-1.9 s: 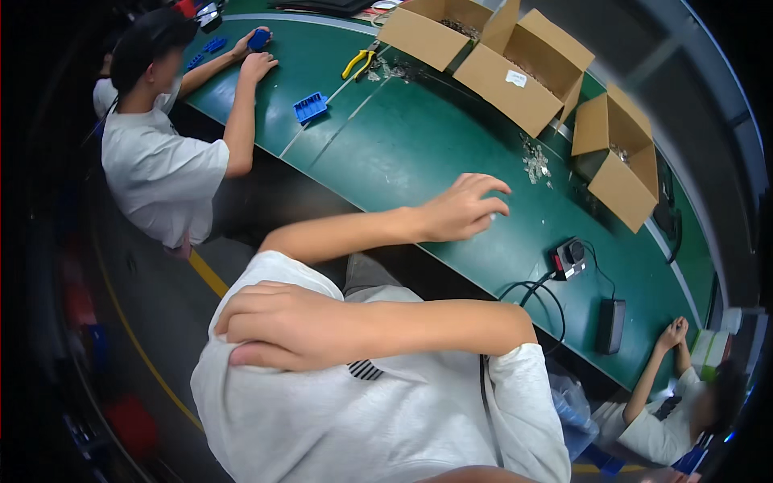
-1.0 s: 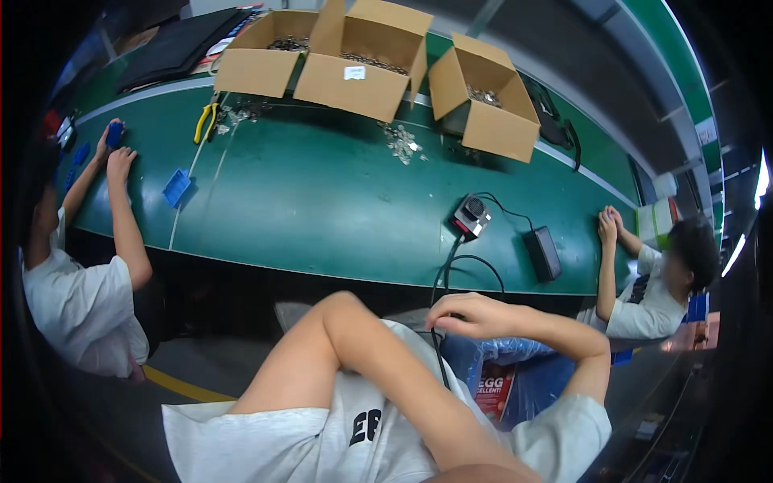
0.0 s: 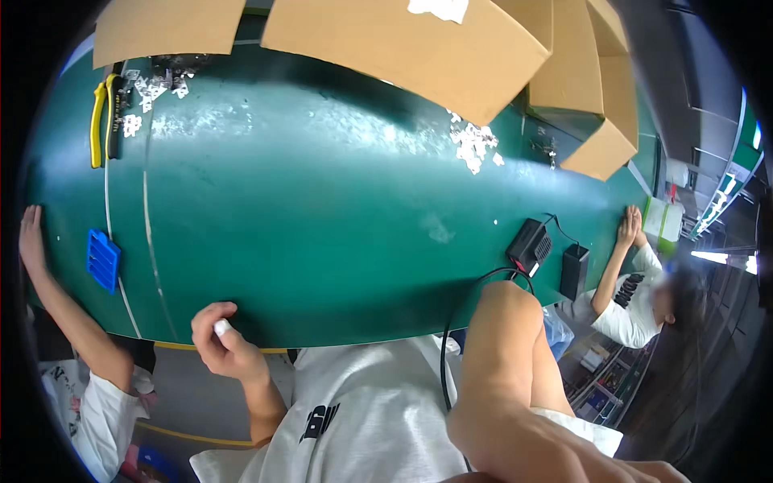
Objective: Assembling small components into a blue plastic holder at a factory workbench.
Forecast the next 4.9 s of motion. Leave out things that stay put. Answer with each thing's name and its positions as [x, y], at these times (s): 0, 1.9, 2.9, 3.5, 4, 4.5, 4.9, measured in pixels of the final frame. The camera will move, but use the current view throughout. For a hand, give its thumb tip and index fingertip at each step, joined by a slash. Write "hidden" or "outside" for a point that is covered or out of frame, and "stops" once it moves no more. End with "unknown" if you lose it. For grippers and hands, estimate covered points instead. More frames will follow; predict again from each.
blue plastic battery holder: hidden hidden [648, 274] [648, 274] [587, 183] [469, 250] [400, 200]

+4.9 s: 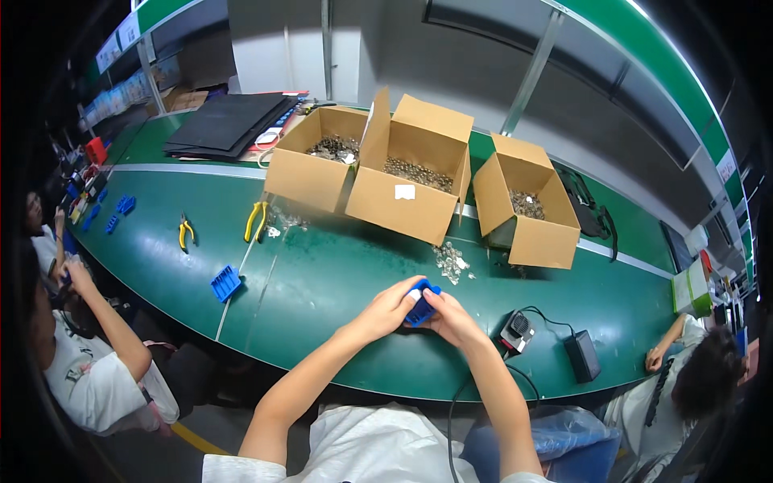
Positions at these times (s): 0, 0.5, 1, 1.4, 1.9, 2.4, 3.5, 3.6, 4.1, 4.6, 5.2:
blue plastic battery holder: [422, 303] [468, 277] [461, 282] [444, 291] [443, 294] [435, 298] [434, 303] [433, 305] [436, 312] [403, 298] [429, 280]
left hand: [416, 293]/[420, 277] [434, 263]/[435, 253] [424, 259]/[427, 261] [422, 282]/[426, 282] [418, 281]/[419, 280] [411, 280]/[416, 274] [421, 280]/[430, 285] [421, 287]/[431, 288] [422, 298]/[441, 289] [394, 278]/[409, 265] [266, 211]/[283, 209]
right hand: [433, 287]/[415, 288] [484, 274]/[474, 269] [473, 274]/[459, 269] [454, 282]/[431, 283] [452, 286]/[440, 282] [446, 288]/[429, 290] [434, 304]/[434, 292] [430, 312]/[437, 294] [426, 322]/[441, 301] [414, 307]/[419, 286] [455, 284]/[449, 270]

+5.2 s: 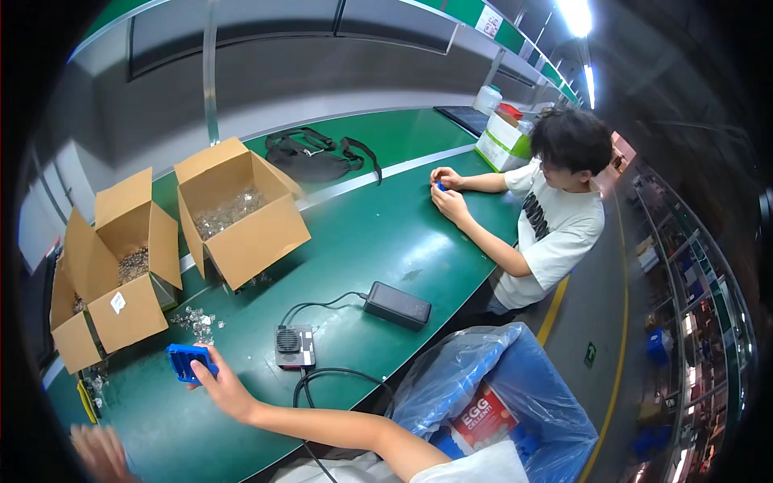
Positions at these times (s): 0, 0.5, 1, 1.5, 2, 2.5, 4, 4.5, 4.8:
blue plastic battery holder: [191, 363] [189, 370] [190, 379] [193, 380] [191, 391] [203, 381] [202, 384] [204, 396] [202, 380]
left hand: [73, 408]/[77, 396] [159, 375]/[174, 362] [164, 378]/[182, 371] [168, 380]/[185, 371] [173, 387]/[188, 376] [177, 383]/[182, 370] [179, 385]/[190, 367] [181, 396]/[191, 375] [175, 381]/[183, 372]
right hand: [194, 363]/[188, 348] [187, 374]/[184, 356] [188, 384]/[184, 365] [190, 388]/[182, 368] [190, 396]/[184, 374] [204, 381]/[189, 366] [203, 390]/[194, 370] [205, 398]/[194, 380] [208, 382]/[190, 366]

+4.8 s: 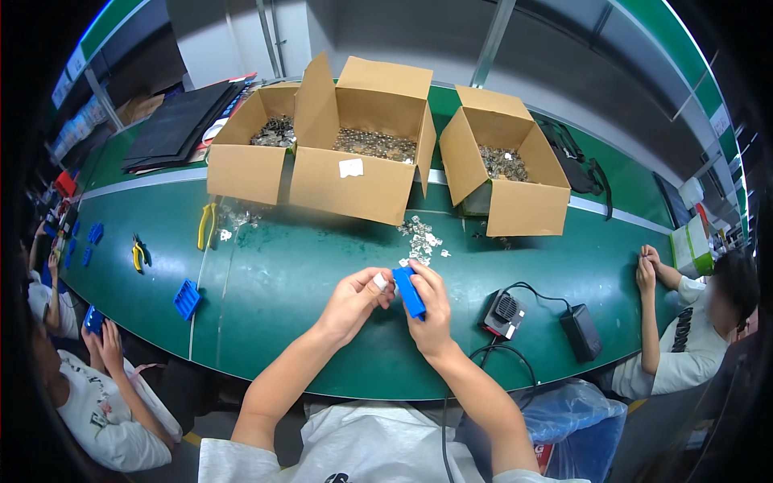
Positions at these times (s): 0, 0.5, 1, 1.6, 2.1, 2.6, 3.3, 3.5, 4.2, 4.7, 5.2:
blue plastic battery holder: [408, 292] [405, 297] [401, 294] [427, 269] [416, 264] [418, 262] [422, 281] [424, 288] [401, 290] stops
left hand: [381, 277]/[392, 273] [386, 282]/[396, 276] [387, 284]/[395, 266] [400, 256]/[407, 259] [402, 248]/[408, 250] [400, 249]/[399, 255] [399, 275]/[398, 268] [402, 280]/[399, 273] [374, 272]/[377, 268] [376, 274]/[378, 265] [383, 274]/[396, 271]
right hand: [407, 295]/[413, 275] [405, 298]/[410, 276] [394, 296]/[399, 277] [420, 272]/[426, 255] [403, 266]/[401, 255] [409, 263]/[408, 252] [421, 266]/[416, 268] [425, 270]/[420, 273] [410, 273]/[391, 282] [402, 275]/[386, 284] [390, 296]/[399, 273]

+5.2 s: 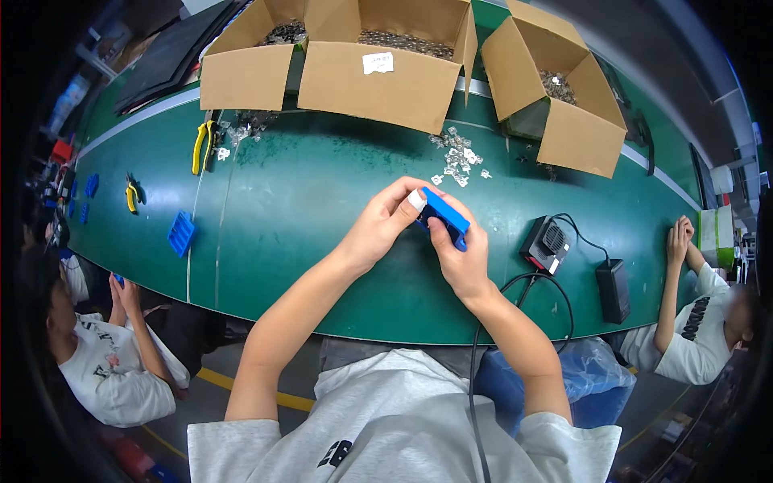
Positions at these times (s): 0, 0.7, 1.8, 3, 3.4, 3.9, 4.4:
blue plastic battery holder: [443, 217] [450, 234] [433, 223] [433, 241] [440, 215] [447, 210] [433, 227]
left hand: [424, 196]/[437, 193] [413, 224]/[424, 189] [419, 205]/[426, 183] [416, 225]/[436, 210] [417, 202]/[415, 174] [400, 190]/[407, 180] [430, 162]/[428, 158]
right hand: [428, 223]/[439, 196] [433, 236]/[457, 219] [425, 232]/[437, 195] [422, 244]/[439, 216] [425, 217]/[436, 192] [443, 200]/[446, 187] [469, 200]/[425, 199]

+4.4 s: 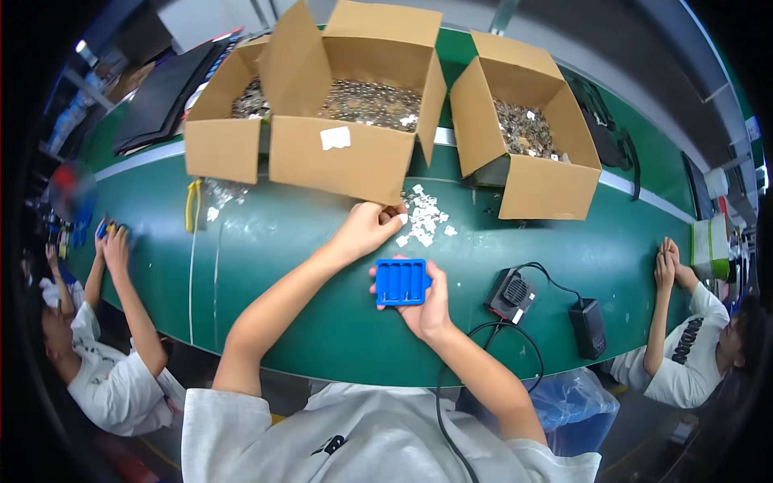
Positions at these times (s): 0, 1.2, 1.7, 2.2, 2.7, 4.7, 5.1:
blue plastic battery holder: [401, 283] [455, 248] [431, 259] [423, 263] [424, 258] [442, 249] [433, 250]
small metal battery contact: hidden [426, 239] [405, 254] [396, 258] [396, 251] [410, 242] [406, 247]
left hand: [399, 218]/[398, 213] [418, 235]/[423, 230] [397, 253]/[405, 249] [387, 257]/[397, 252] [387, 250]/[389, 247] [402, 237]/[409, 234] [397, 250]/[406, 238]
right hand: [434, 257]/[394, 257] [470, 233]/[441, 229] [444, 243]/[418, 239] [436, 247]/[409, 245] [436, 244]/[414, 238] [458, 233]/[426, 232] [448, 236]/[423, 235]

